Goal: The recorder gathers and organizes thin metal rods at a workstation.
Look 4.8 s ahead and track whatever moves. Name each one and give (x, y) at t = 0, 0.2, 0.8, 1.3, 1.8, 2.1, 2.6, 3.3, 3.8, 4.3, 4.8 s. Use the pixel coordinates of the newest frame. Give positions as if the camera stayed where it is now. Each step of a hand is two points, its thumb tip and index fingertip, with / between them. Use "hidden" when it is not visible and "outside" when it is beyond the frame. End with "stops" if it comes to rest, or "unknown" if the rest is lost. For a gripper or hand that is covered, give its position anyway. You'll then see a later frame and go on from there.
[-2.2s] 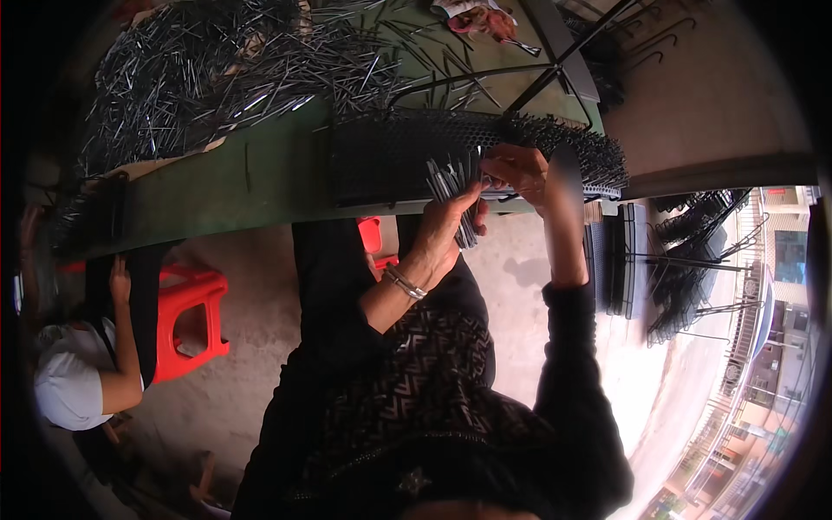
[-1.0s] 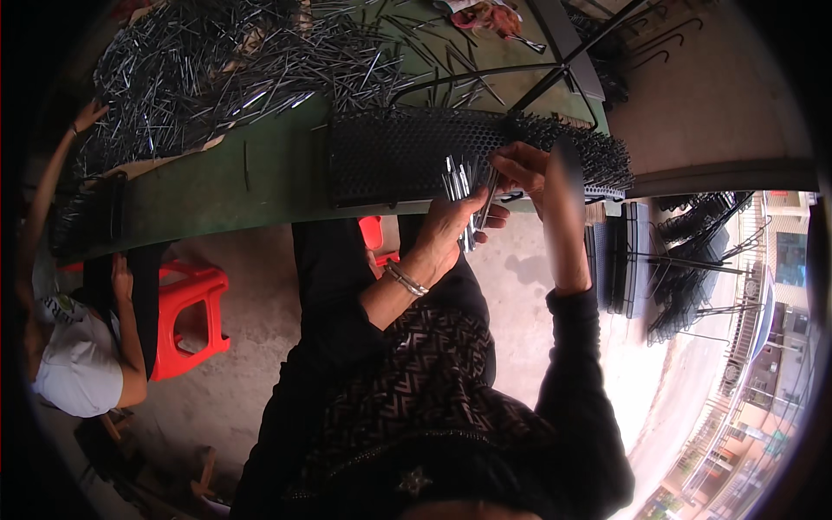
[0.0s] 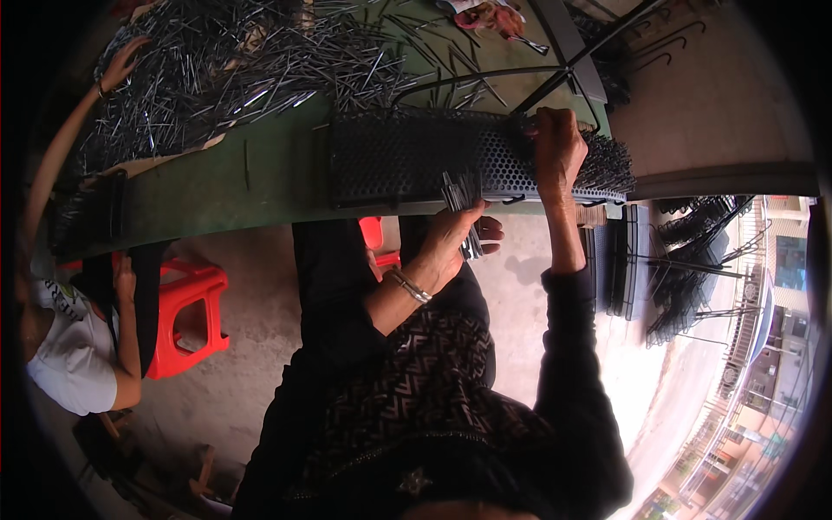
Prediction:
right hand: (544, 113)/(545, 113) (543, 113)/(544, 114) (527, 112)/(529, 111) (523, 109)/(523, 107) (499, 161)/(494, 162) (506, 166)/(498, 169) (558, 136)/(553, 135) (539, 129)/(537, 124) (506, 155)/(500, 154) (509, 178)/(504, 178) (564, 140)/(559, 139)

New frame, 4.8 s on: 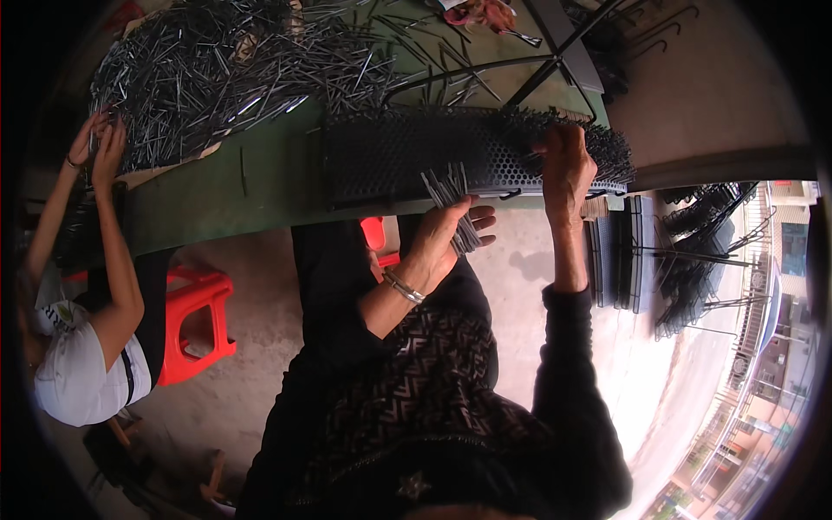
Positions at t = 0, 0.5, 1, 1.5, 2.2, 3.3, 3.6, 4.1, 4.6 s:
left hand: (468, 194)/(478, 197) (471, 193)/(478, 199) (476, 194)/(480, 200) (470, 194)/(480, 206) (466, 194)/(478, 199) (485, 202)/(487, 204) (471, 189)/(474, 197) (471, 193)/(480, 197) (475, 197)/(484, 202)
right hand: (557, 130)/(553, 130) (544, 130)/(542, 130) (491, 166)/(486, 167) (525, 175)/(522, 178) (558, 132)/(554, 128) (497, 180)/(495, 185) (530, 170)/(524, 172) (562, 152)/(560, 148) (553, 148)/(549, 144)

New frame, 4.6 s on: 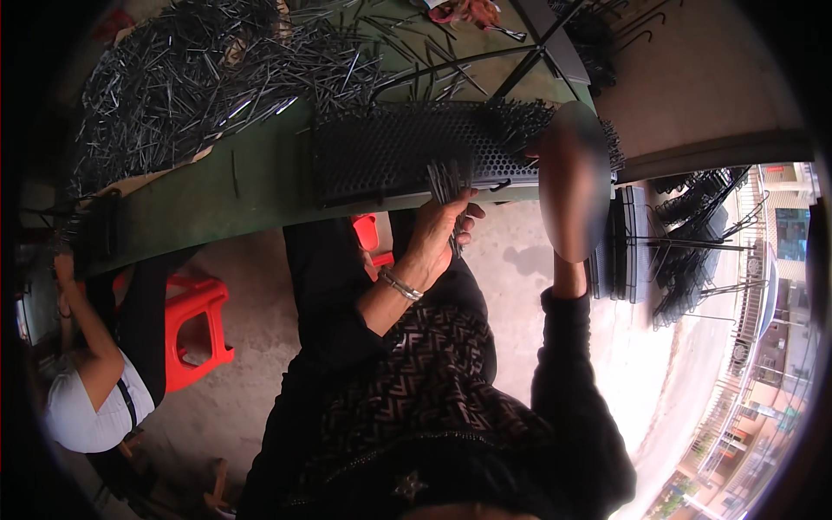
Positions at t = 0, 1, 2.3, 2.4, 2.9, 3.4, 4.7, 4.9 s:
left hand: (467, 190)/(476, 195) (485, 211)/(489, 211) (480, 205)/(487, 207) (485, 212)/(490, 212) (469, 192)/(477, 193) (465, 195)/(473, 200) (470, 196)/(479, 198) (483, 204)/(489, 206)
right hand: (543, 139)/(538, 135) (511, 180)/(506, 183) (508, 168)/(509, 166) (497, 181)/(495, 184) (563, 165)/(559, 162) (554, 154)/(553, 154) (543, 162)/(543, 154) (520, 167)/(522, 158)

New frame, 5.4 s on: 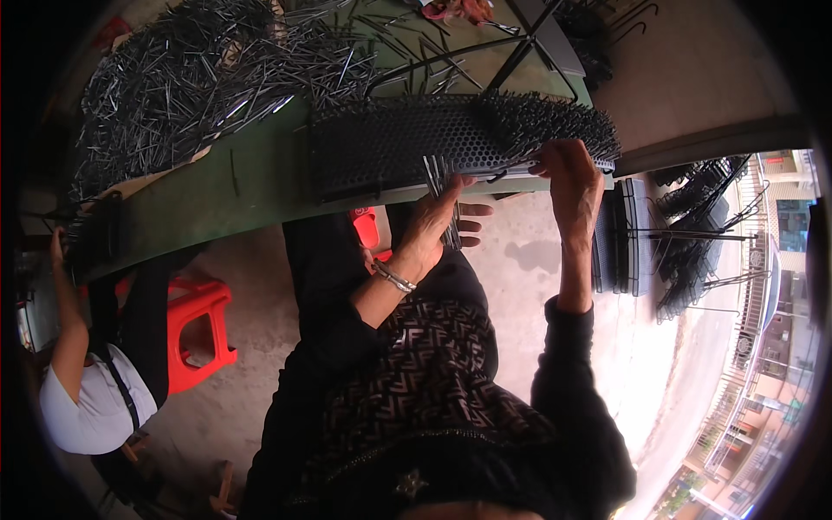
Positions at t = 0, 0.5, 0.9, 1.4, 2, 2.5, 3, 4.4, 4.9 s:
left hand: (461, 172)/(479, 185) (461, 180)/(472, 181) (473, 180)/(483, 183) (475, 183)/(484, 190) (472, 182)/(478, 186) (458, 175)/(466, 183) (455, 176)/(466, 182) (462, 179)/(474, 188) (466, 179)/(478, 191)
right hand: (544, 152)/(539, 151) (529, 133)/(527, 131) (508, 137)/(511, 124) (487, 171)/(482, 175) (493, 154)/(488, 158) (532, 134)/(530, 135) (536, 126)/(536, 127) (507, 118)/(506, 111) (480, 163)/(479, 168)

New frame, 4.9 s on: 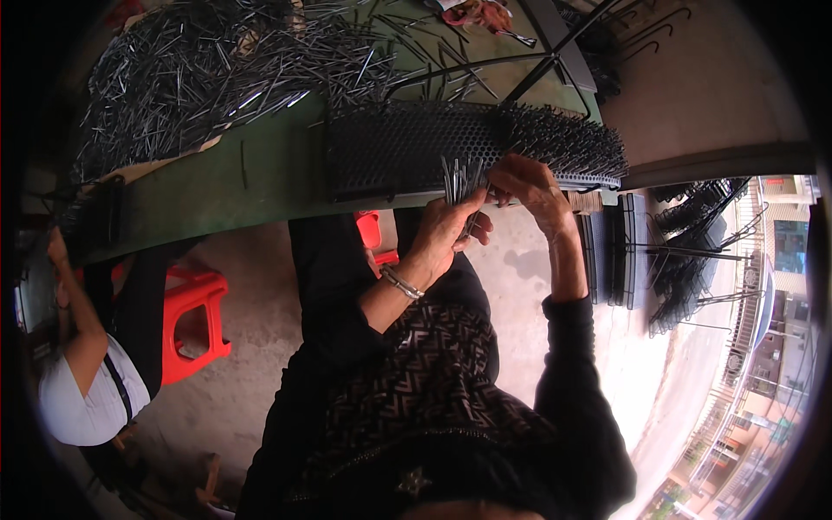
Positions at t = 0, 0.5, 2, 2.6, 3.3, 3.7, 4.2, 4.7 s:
bundle of thin metal rods: (462, 194) (458, 193) (453, 194) (457, 193) (452, 192) (454, 192) (447, 186) (451, 194)
left hand: (481, 189)/(491, 202) (469, 182)/(482, 195) (465, 188)/(475, 198) (472, 186)/(482, 196) (478, 187)/(486, 192) (480, 190)/(486, 194) (467, 177)/(476, 183) (465, 182)/(480, 190)
right hand: (496, 175)/(495, 180) (559, 124)/(556, 121) (531, 115)/(535, 120) (534, 119)/(536, 121) (489, 163)/(487, 171) (493, 164)/(490, 172) (541, 127)/(537, 126) (538, 108)/(533, 105)

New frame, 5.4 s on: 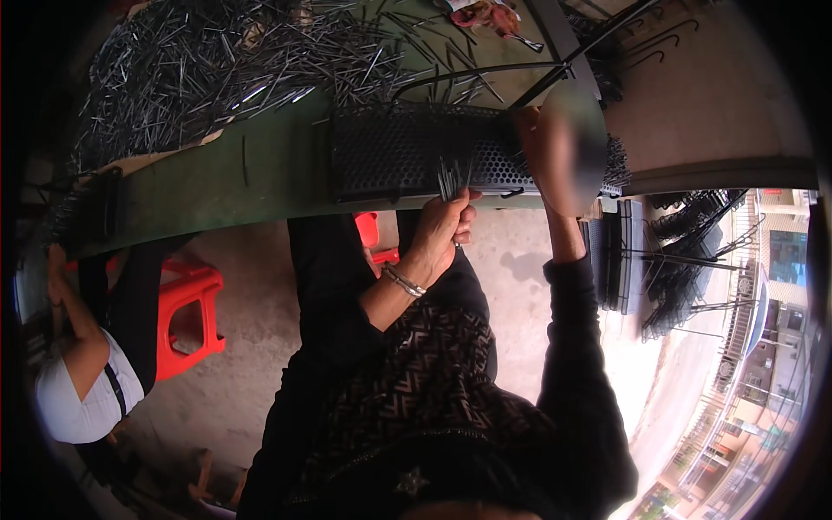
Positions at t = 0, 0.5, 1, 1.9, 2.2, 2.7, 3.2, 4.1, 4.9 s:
right hand: (521, 116)/(519, 112) (497, 148)/(491, 143) (522, 133)/(513, 133) (529, 99)/(527, 95) (513, 99)/(512, 96) (491, 141)/(486, 137) (534, 122)/(529, 124) (495, 95)/(496, 92) (488, 167)/(487, 176)

